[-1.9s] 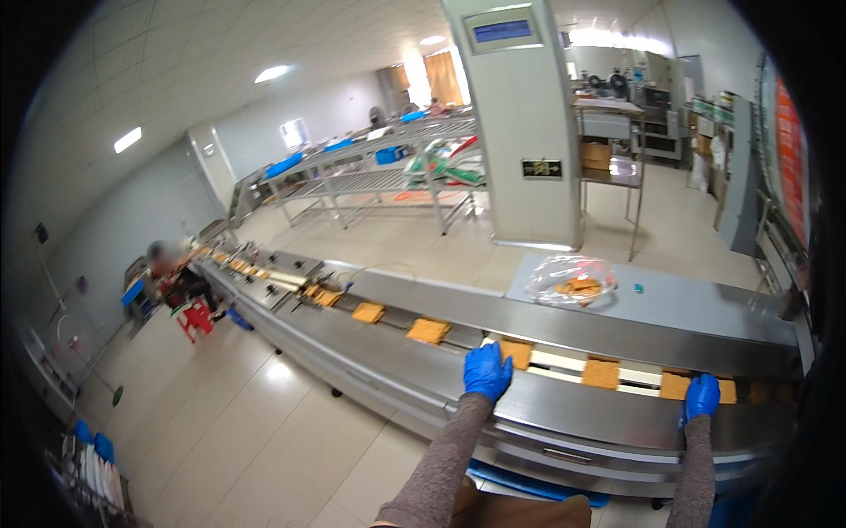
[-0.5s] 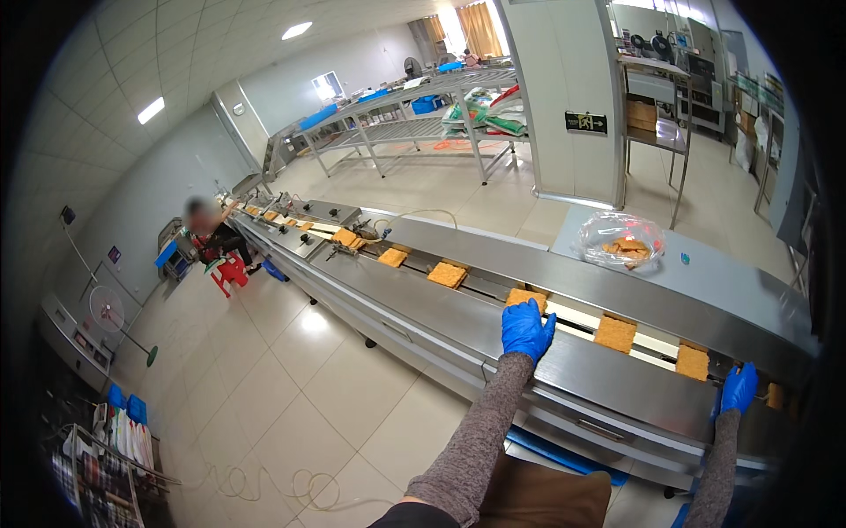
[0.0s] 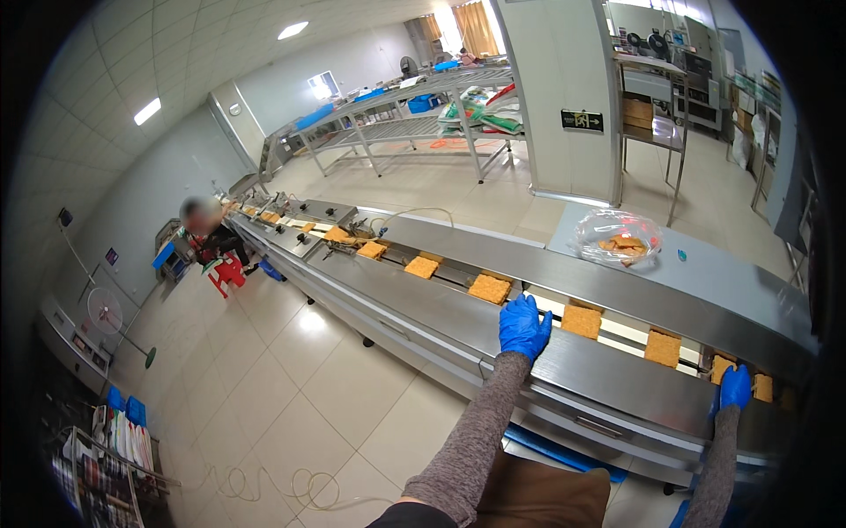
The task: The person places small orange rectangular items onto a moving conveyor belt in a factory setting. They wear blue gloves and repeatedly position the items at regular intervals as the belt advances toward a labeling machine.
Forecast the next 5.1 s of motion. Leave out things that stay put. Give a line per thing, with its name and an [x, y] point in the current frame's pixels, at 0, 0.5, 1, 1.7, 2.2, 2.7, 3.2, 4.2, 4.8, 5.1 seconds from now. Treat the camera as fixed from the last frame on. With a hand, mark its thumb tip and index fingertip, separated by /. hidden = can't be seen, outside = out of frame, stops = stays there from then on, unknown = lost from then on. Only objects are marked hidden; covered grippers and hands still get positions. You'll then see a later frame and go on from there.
orange rectangular snack piece: hidden hidden [401, 260] [401, 260] [401, 260] [557, 307] [618, 329] hidden hidden hidden
orange rectangular snack piece: hidden hidden hidden hidden hidden hidden hidden [507, 291] [581, 320] [626, 338]
orange rectangular snack piece: hidden hidden hidden hidden hidden hidden hidden hidden [654, 351] [671, 355]
left hand: [549, 313]/[529, 301] [552, 315]/[536, 310] [541, 309]/[518, 297] [536, 309]/[514, 296] [520, 306]/[498, 291] [558, 319]/[538, 305] [583, 321]/[586, 315] [513, 305]/[506, 300] [562, 307]/[551, 314] [606, 329]/[594, 336]
right hand: [733, 367]/[738, 371] [736, 367]/[740, 369] [734, 367]/[743, 366] [733, 371]/[738, 376] [731, 364]/[736, 362] [730, 362]/[730, 366] [628, 344]/[649, 331] [752, 380]/[759, 377] [684, 360]/[688, 362] [682, 359]/[687, 359]

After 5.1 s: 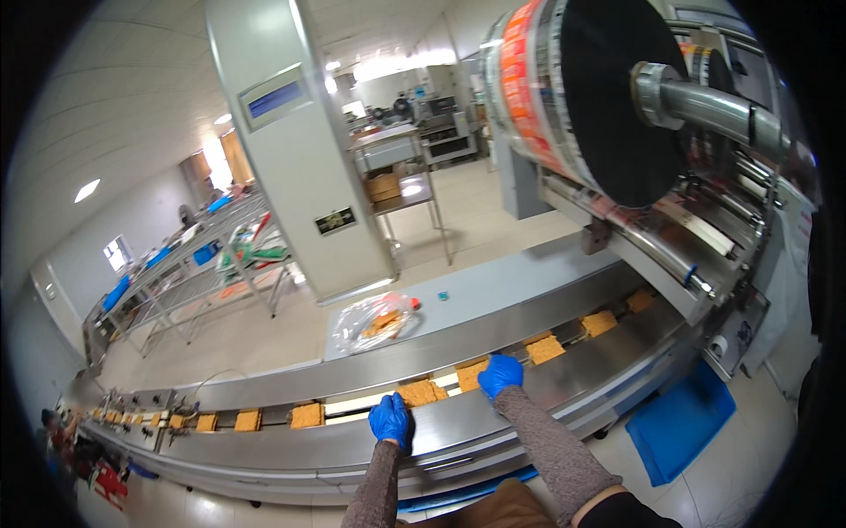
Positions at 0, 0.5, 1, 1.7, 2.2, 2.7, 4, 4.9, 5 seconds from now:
orange rectangular snack piece: [416, 393] [478, 377] [478, 377] [571, 330] [582, 328] hidden hidden hidden hidden
orange rectangular snack piece: [472, 376] [584, 330] [606, 318] hidden hidden hidden hidden hidden hidden
left hand: [398, 397]/[396, 406] [416, 413]/[418, 413] [414, 414]/[414, 415] [411, 413]/[412, 404] [409, 413]/[409, 405] [425, 437]/[424, 411] [347, 419]/[328, 413] [397, 438]/[379, 406] [439, 451]/[432, 416]
right hand: [485, 371]/[493, 367] [596, 319]/[598, 312] [568, 333]/[577, 333] [577, 325]/[579, 320] [541, 345]/[550, 346] [538, 346]/[546, 347] [539, 342]/[547, 340] [565, 333]/[573, 318] [561, 336]/[569, 324]

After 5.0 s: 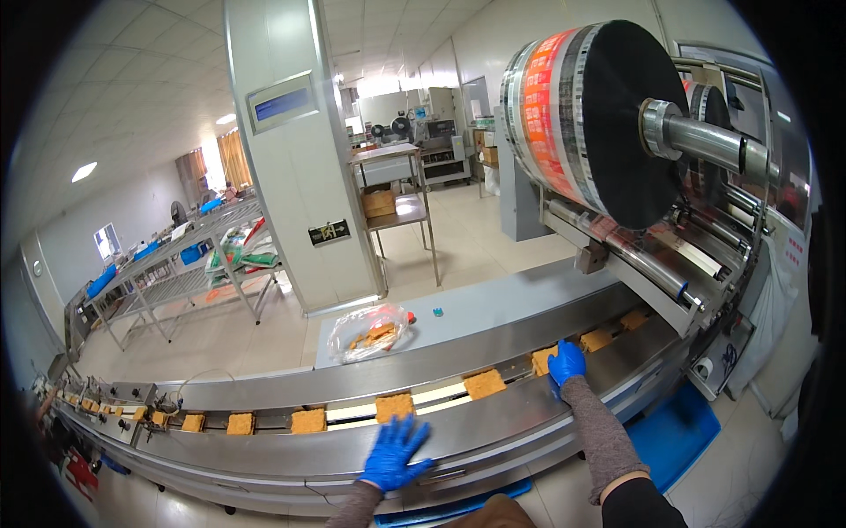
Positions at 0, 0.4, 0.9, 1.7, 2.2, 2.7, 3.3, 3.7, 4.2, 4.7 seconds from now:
left hand: [432, 462]/[427, 427] [499, 435]/[474, 399] [479, 429]/[447, 396] [346, 431]/[310, 414] [344, 430]/[307, 414] [345, 430]/[322, 417] [344, 428]/[316, 419] [342, 428]/[315, 418] [342, 428]/[318, 420] [340, 427]/[306, 419]
right hand: [552, 355]/[560, 343] [512, 377]/[513, 369] [560, 363]/[585, 345] [521, 370]/[531, 359] [525, 369]/[538, 363] [524, 368]/[535, 363] [523, 367]/[532, 361] [525, 371]/[538, 362] [520, 368]/[528, 361] [523, 365]/[536, 349]

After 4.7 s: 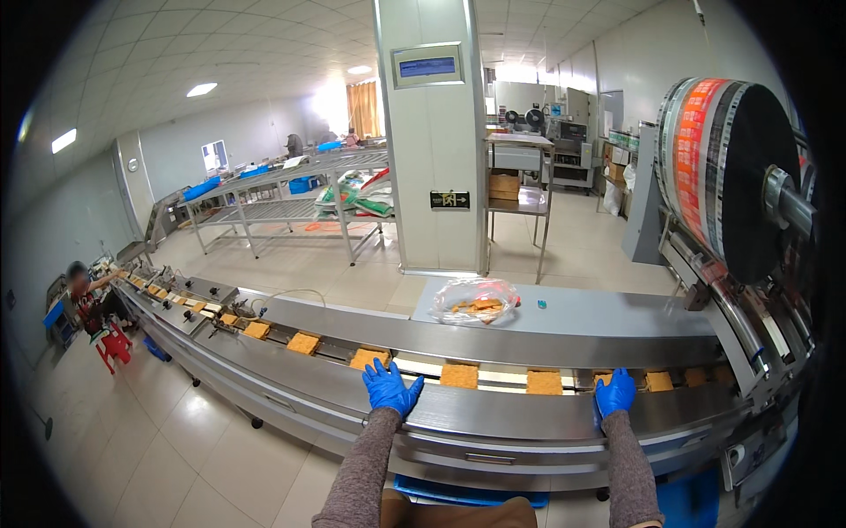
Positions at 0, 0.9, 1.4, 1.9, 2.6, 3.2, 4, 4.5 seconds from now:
left hand: [419, 380]/[389, 362] [412, 376]/[385, 361] [425, 383]/[408, 369] [429, 384]/[411, 370] [397, 370]/[384, 360] [390, 367]/[375, 362] [384, 369]/[369, 361] [380, 367]/[353, 359]

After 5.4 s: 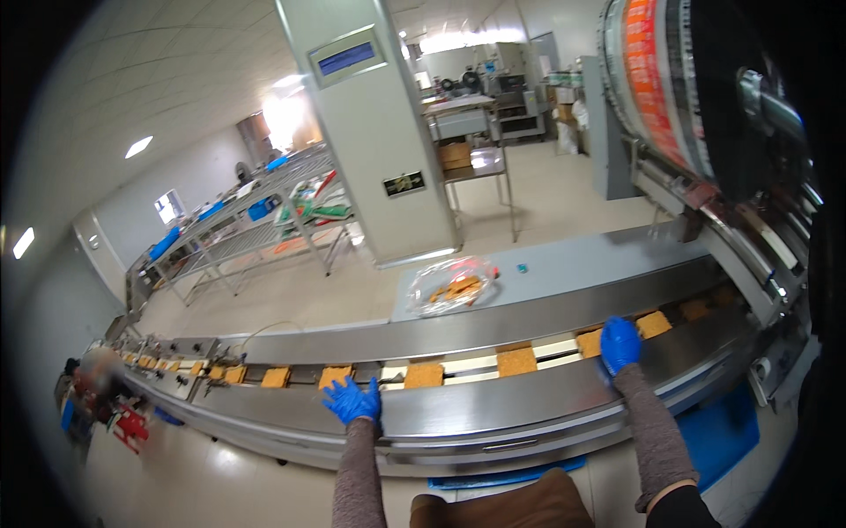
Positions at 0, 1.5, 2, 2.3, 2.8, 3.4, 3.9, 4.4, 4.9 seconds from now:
right hand: [606, 329]/[609, 328] [607, 294]/[605, 289] [636, 316]/[641, 319] [629, 318]/[636, 320] [620, 326]/[627, 321] [616, 329]/[625, 326] [614, 327]/[619, 323] [620, 325]/[628, 322] [615, 329]/[621, 329]

